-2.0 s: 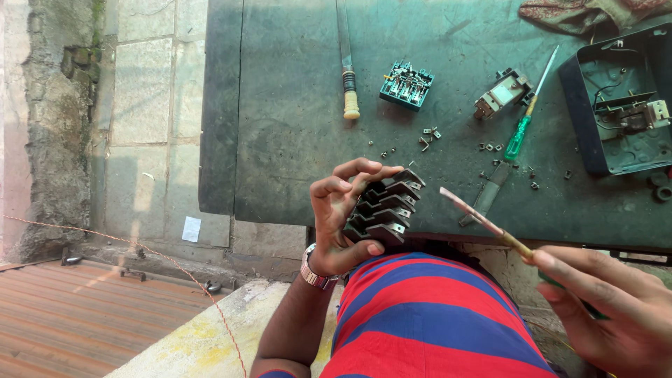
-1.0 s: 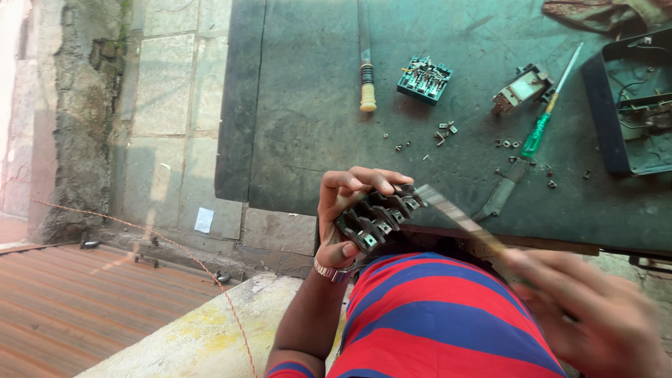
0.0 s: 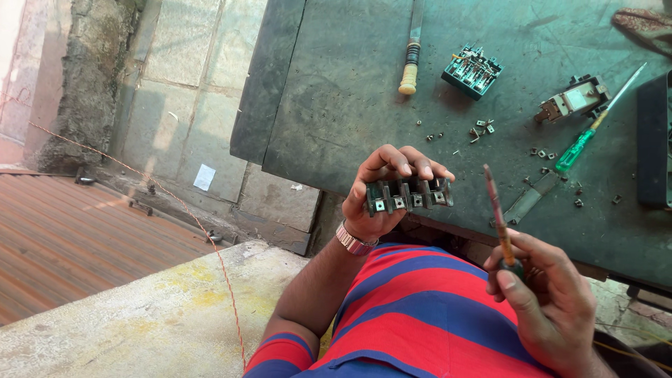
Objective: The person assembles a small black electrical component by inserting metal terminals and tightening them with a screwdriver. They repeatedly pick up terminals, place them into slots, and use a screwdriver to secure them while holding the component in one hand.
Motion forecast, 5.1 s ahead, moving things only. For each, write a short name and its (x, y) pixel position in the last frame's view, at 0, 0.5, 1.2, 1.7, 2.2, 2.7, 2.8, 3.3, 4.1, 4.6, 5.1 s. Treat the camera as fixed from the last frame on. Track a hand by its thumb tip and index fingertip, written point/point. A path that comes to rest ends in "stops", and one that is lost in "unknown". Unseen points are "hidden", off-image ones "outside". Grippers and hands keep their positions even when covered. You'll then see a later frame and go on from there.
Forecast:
black terminal block: (407, 194) (404, 187) (407, 209) (383, 155) (398, 156) (398, 158) (401, 161) (408, 162) (380, 176) (387, 174) (390, 163)
screwdriver with dark green handle and worn yellow shaft sleeve: (505, 244) (474, 255) (501, 261) (486, 244) (455, 212) (454, 226) (460, 226) (467, 221) (460, 244) (455, 247) (459, 218)
left hand: (353, 192)/(405, 172) (376, 237)/(411, 167) (379, 289)/(409, 220) (329, 167)/(382, 143) (346, 151)/(392, 136) (362, 172)/(393, 143) (369, 180)/(397, 148) (389, 183)/(404, 153) (348, 202)/(384, 165) (356, 208)/(390, 166) (364, 180)/(386, 154)
right hand: (506, 275)/(511, 234) (481, 280)/(477, 236) (497, 286)/(504, 247) (483, 279)/(489, 228) (466, 249)/(465, 211) (479, 267)/(461, 222) (491, 259)/(468, 227) (479, 261)/(480, 224) (473, 273)/(485, 245) (473, 279)/(462, 249) (481, 240)/(480, 211)

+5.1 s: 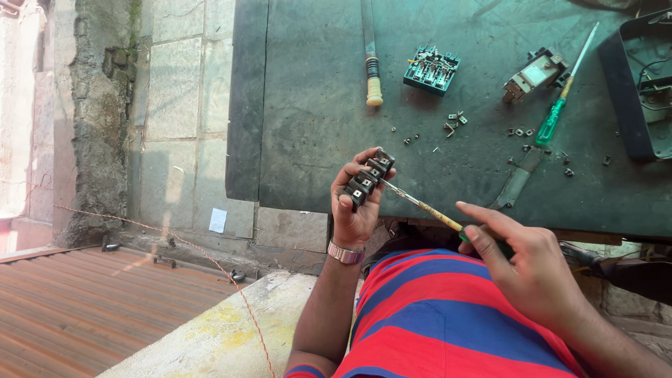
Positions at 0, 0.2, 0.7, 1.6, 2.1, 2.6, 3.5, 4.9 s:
black terminal block: (366, 178) (363, 176) (358, 176) (363, 174) (377, 174) (409, 192) (417, 207) (369, 177)
screwdriver with dark green handle and worn yellow shaft sleeve: (443, 218) (442, 216) (438, 215) (441, 219) (440, 199) (439, 184) (422, 196) (439, 214)
left hand: (344, 201)/(362, 170) (349, 204)/(360, 169) (341, 205)/(359, 167) (338, 200)/(358, 166) (341, 176)/(367, 163) (371, 190)/(407, 176) (397, 199)/(424, 194) (331, 181)/(362, 163)
right hand: (468, 236)/(462, 207) (459, 243)/(469, 208) (459, 240)/(470, 214) (456, 244)/(465, 208) (461, 226)/(466, 204) (445, 205)/(447, 188) (441, 219)/(439, 197) (459, 246)/(454, 216)

